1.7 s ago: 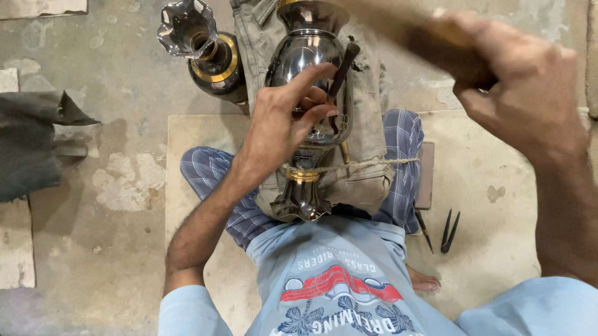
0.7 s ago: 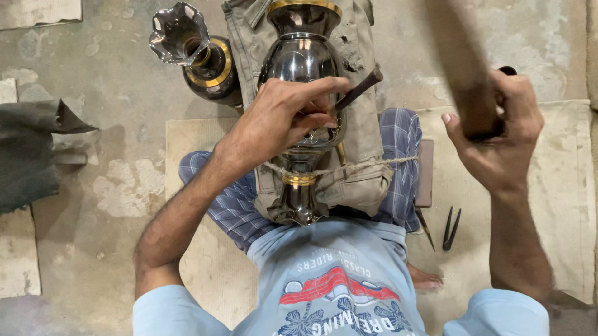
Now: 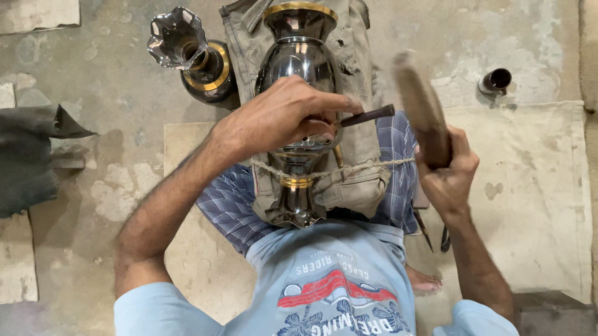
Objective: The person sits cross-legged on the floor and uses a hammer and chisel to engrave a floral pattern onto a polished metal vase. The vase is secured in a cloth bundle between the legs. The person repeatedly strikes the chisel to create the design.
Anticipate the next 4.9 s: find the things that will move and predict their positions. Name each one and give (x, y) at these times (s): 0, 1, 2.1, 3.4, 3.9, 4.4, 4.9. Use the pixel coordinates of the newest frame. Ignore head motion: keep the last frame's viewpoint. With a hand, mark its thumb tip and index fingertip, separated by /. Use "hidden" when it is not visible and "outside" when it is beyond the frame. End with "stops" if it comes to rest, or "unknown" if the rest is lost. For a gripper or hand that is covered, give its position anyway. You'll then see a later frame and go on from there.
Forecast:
wooden mallet stick: (422, 112) (468, 178) (446, 75) (391, 65) (372, 16) (369, 32) (399, 59)
dark metal chisel: (363, 117) (362, 148) (352, 99) (309, 76) (304, 77) (322, 80) (350, 88)
left hand: (334, 128)/(362, 103) (331, 149)/(364, 133) (328, 127)/(346, 87) (316, 106)/(303, 68) (315, 107)/(299, 67) (320, 111)/(316, 71) (327, 119)/(344, 77)
right hand: (414, 149)/(429, 136) (406, 152)/(429, 149) (442, 115)/(459, 88) (434, 102)/(424, 56) (450, 45)/outside (441, 54)/(421, 3) (440, 99)/(445, 55)

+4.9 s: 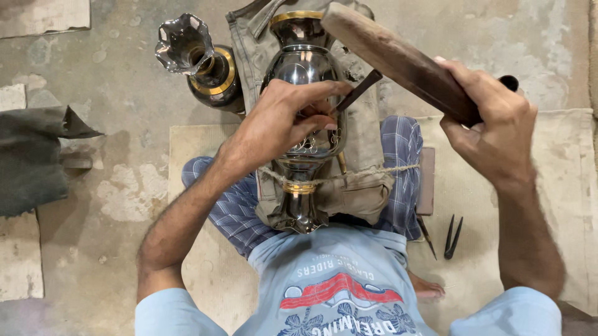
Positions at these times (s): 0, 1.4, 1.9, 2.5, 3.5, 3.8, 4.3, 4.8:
wooden mallet stick: (404, 65) (462, 150) (499, 103) (412, 69) (410, 70) (454, 39) (410, 77) (413, 82)
dark metal chisel: (354, 94) (370, 135) (368, 113) (349, 93) (345, 93) (343, 92) (303, 119) (315, 125)
left hand: (331, 124)/(348, 83) (333, 136)/(368, 120) (336, 129)/(365, 98) (329, 125)/(342, 83) (326, 124)/(338, 84) (327, 123)/(338, 84) (311, 139)/(297, 110) (313, 141)/(310, 118)
right hand: (445, 105)/(450, 62) (423, 150)/(462, 131) (426, 139)/(460, 107) (453, 102)/(455, 59) (459, 98)/(451, 56) (448, 99)/(456, 58) (446, 120)/(442, 72) (461, 109)/(446, 70)

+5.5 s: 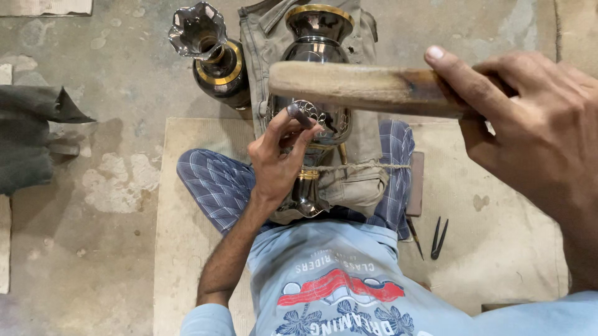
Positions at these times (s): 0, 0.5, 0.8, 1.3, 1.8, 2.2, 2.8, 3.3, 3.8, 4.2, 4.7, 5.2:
wooden mallet stick: (388, 91) (370, 101) (362, 82) (437, 75) (468, 177) (428, 118) (375, 117) (375, 117) (415, 104) (429, 129) (426, 99) (387, 114)
dark metal chisel: (301, 117) (291, 134) (309, 120) (335, 116) (361, 141) (340, 104) (227, 52) (251, 70) (247, 66) (287, 56) (342, 71) (358, 89)
left hand: (313, 132)/(297, 107) (312, 130)/(300, 116) (315, 130)/(304, 109) (322, 134)/(329, 107) (331, 136)/(365, 128) (323, 114)/(341, 95) (239, 52)/(236, 36) (244, 47)/(266, 59) (252, 52)/(266, 53) (299, 81)/(289, 42) (328, 103)/(344, 59) (330, 112)/(360, 75)
right hand: (460, 102)/(427, 61) (450, 92)/(404, 54) (441, 92)/(417, 43) (451, 106)/(458, 70) (439, 148)/(450, 130) (407, 149)/(420, 128) (353, 147)/(349, 105) (353, 146)/(353, 101) (385, 146)/(394, 101) (357, 156)/(364, 148) (394, 145)/(406, 125) (401, 149)/(413, 111)

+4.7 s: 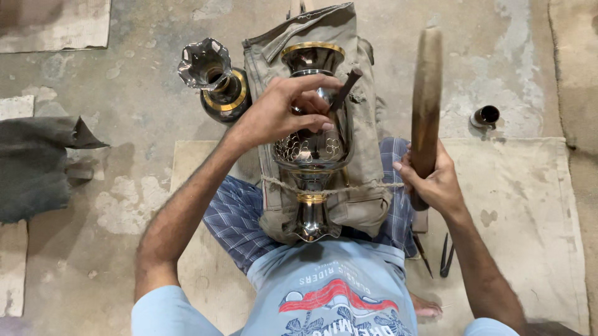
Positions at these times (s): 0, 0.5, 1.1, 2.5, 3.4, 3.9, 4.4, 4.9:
wooden mallet stick: (426, 117) (389, 132) (453, 101) (440, 35) (415, 86) (437, 94) (497, 144) (425, 173)
dark metal chisel: (342, 94) (358, 111) (360, 114) (321, 94) (350, 101) (359, 111) (368, 138) (363, 162)
left hand: (329, 124)/(343, 83) (332, 133)/(360, 98) (335, 136)/(365, 103) (324, 126)/(318, 86) (335, 133)/(347, 91) (335, 138)/(358, 101) (339, 152)/(369, 128) (323, 149)/(365, 143)
right hand: (396, 162)/(408, 142) (404, 166)/(413, 128) (448, 146)/(467, 111) (457, 78)/(439, 19) (446, 127)/(445, 88) (446, 133)/(459, 110) (436, 153)/(453, 143) (435, 161)/(445, 153)

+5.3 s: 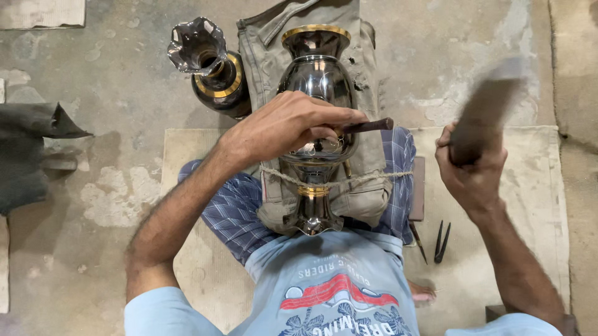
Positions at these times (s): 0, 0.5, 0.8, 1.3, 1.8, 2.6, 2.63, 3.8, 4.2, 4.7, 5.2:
wooden mallet stick: (483, 114) (422, 93) (492, 48) (434, 31) (394, 16) (404, 40) (405, 47) (423, 69) (481, 60) (503, 76) (445, 109)
dark metal chisel: (364, 127) (358, 107) (341, 98) (325, 91) (301, 94) (331, 86) (334, 86) (354, 93) (360, 98) (364, 113) (363, 123)
left hand: (334, 141)/(365, 115) (333, 133)/(352, 93) (326, 127)/(338, 87) (320, 124)/(320, 86) (318, 120)/(298, 86) (332, 120)/(327, 76) (332, 120)/(329, 77) (334, 126)/(348, 85) (336, 128)/(355, 89) (337, 134)/(361, 97) (339, 139)/(362, 105)
right hand: (444, 137)/(458, 119) (444, 125)/(451, 95) (465, 107)/(496, 58) (463, 69)/(456, 10) (431, 48)/(425, 6) (468, 74)/(443, 15) (468, 82)/(442, 25) (449, 112)/(456, 72) (448, 111)/(463, 74) (446, 127)/(457, 112) (449, 120)/(455, 108)

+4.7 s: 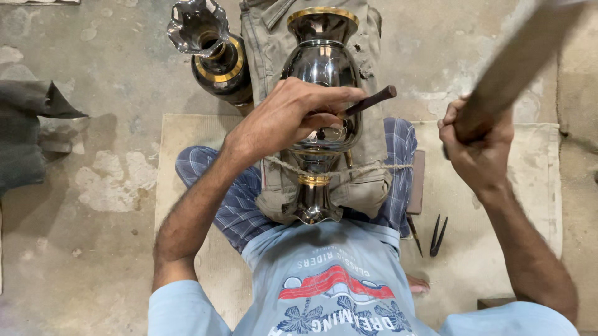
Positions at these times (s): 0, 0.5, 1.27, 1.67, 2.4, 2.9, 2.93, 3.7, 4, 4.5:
wooden mallet stick: (509, 70) (449, 102) (425, 29) (379, 46) (351, 47) (370, 46) (373, 42) (390, 45) (400, 30) (423, 33)
dark metal chisel: (368, 103) (367, 113) (336, 86) (315, 91) (302, 97) (308, 93) (310, 91) (331, 85) (335, 79) (335, 82)
left hand: (339, 124)/(365, 86) (341, 128)/(366, 95) (326, 115)/(330, 77) (325, 117)/(311, 82) (319, 120)/(298, 89) (320, 119)/(300, 84) (322, 118)/(304, 82) (332, 114)/(327, 69) stops
right hand: (449, 121)/(461, 106) (452, 114)/(460, 101) (488, 69)/(486, 6) (467, 49)/(441, 1) (433, 46)/outside (454, 53)/(416, 4) (457, 53)/(418, 3) (459, 78)/(442, 11) (460, 74)/(447, 3) (456, 72)/(450, 7)

